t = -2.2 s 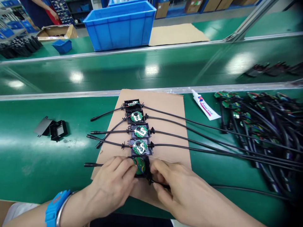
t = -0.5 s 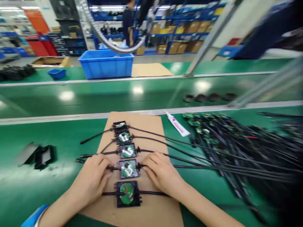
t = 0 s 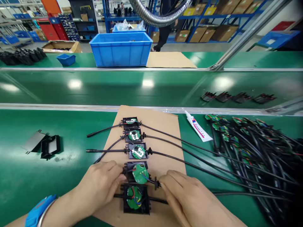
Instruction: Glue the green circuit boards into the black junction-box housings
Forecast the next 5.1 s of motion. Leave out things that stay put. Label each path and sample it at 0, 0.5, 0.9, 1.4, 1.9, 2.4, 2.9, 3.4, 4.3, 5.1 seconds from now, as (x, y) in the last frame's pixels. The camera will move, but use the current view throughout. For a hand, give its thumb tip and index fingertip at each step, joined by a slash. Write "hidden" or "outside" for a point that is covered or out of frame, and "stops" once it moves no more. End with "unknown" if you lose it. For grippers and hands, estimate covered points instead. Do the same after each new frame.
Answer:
black junction box with green circuit board and cables: (138, 173) (137, 169) (136, 168) (135, 169) (138, 168) (140, 170) (141, 170) (139, 178) stops
left hand: (120, 174)/(119, 182) (124, 170)/(124, 175) (120, 173)/(127, 167) (119, 175)/(125, 166) (123, 184)/(132, 166) (133, 179)/(141, 178) (132, 185)/(146, 173) (122, 165)/(132, 158) (126, 153)/(127, 155) (126, 153)/(129, 152)
right hand: (168, 189)/(164, 196) (148, 177)/(142, 175) (148, 179)/(139, 172) (148, 180)/(139, 173) (148, 180)/(140, 174) (158, 177)/(154, 179) (156, 171)/(154, 178) (158, 175)/(153, 178) (153, 155)/(151, 159) (147, 155)/(139, 151)

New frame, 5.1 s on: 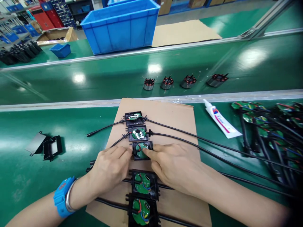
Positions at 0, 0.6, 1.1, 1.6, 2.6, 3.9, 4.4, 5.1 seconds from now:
black junction box with green circuit board and cables: (142, 150) (144, 150) (143, 152) (143, 154) (145, 154) (142, 165) stops
left hand: (128, 155)/(132, 153) (127, 156)/(134, 148) (135, 161)/(141, 151) (137, 163)/(142, 166) (139, 172)/(151, 156) (125, 135)/(127, 138) (122, 135)/(129, 134) (118, 146)/(128, 134)
right hand: (153, 157)/(143, 152) (155, 160)/(147, 155) (164, 162)/(150, 152) (158, 156)/(158, 164) (158, 155)/(155, 159) (149, 138)/(145, 137) (144, 142)/(139, 138) (144, 144)/(138, 139)

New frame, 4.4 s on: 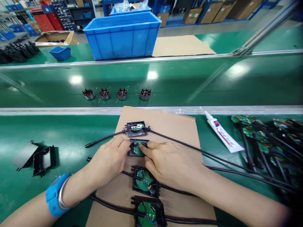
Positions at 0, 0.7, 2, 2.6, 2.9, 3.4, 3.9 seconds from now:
black junction box with green circuit board and cables: (139, 148) (138, 151) (141, 151) (142, 150) (141, 162) stops
left hand: (124, 148)/(131, 147) (120, 160)/(130, 146) (133, 161)/(147, 153) (134, 164)/(148, 152) (127, 149)/(136, 139) (120, 130)/(121, 130) (123, 129)/(123, 130)
right hand: (148, 156)/(141, 150) (148, 159)/(141, 152) (155, 150)/(158, 159) (156, 151)/(152, 154) (154, 138)/(152, 138) (152, 128)/(150, 132) (144, 128)/(138, 130)

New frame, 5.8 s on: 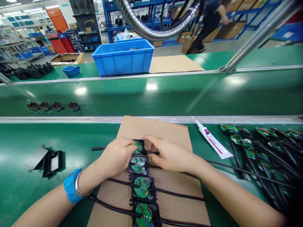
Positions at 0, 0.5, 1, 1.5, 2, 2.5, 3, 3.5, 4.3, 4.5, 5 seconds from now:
left hand: (131, 151)/(137, 148) (134, 154)/(136, 156) (136, 157)/(139, 155) (133, 156)/(143, 152) (122, 145)/(125, 145) (120, 150)/(124, 147) (117, 159)/(119, 153) (117, 161)/(118, 155) stops
right hand: (154, 155)/(142, 144) (148, 149)/(147, 153) (150, 151)/(147, 156) (148, 148)/(146, 151) (138, 150)/(134, 147) (146, 161)/(143, 154) (192, 155)/(197, 160) (191, 156)/(196, 161) (193, 158)/(197, 162) stops

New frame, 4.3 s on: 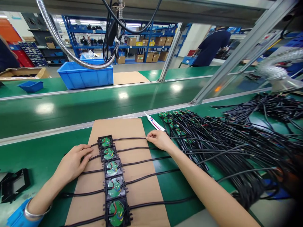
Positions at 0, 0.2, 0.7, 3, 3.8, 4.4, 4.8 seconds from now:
left hand: (92, 154)/(93, 150) (92, 155)/(92, 150) (91, 155)/(92, 150) outside outside outside outside

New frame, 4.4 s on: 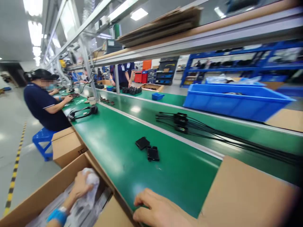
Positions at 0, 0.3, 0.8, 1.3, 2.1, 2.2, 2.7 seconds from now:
white translucent wrapping bag: (89, 183) (123, 193) (195, 179) (234, 164) (231, 185) (239, 182) (297, 165)
white translucent wrapping bag: (91, 177) (128, 160) (170, 143) (164, 144) (176, 159) (181, 155) (218, 117)
empty black plastic housing: hidden hidden hidden (249, 197) outside stops
left hand: (90, 184)/(91, 176) (124, 187)/(130, 163) (185, 160)/(171, 144) (182, 175)/(180, 163) (169, 161)/(171, 163) (165, 154)/(164, 149) (164, 139)/(161, 137)
right hand: outside outside/(149, 190) (210, 169)/(207, 170) outside/(296, 99) (198, 153)/(195, 155) (217, 137)/(214, 139) outside

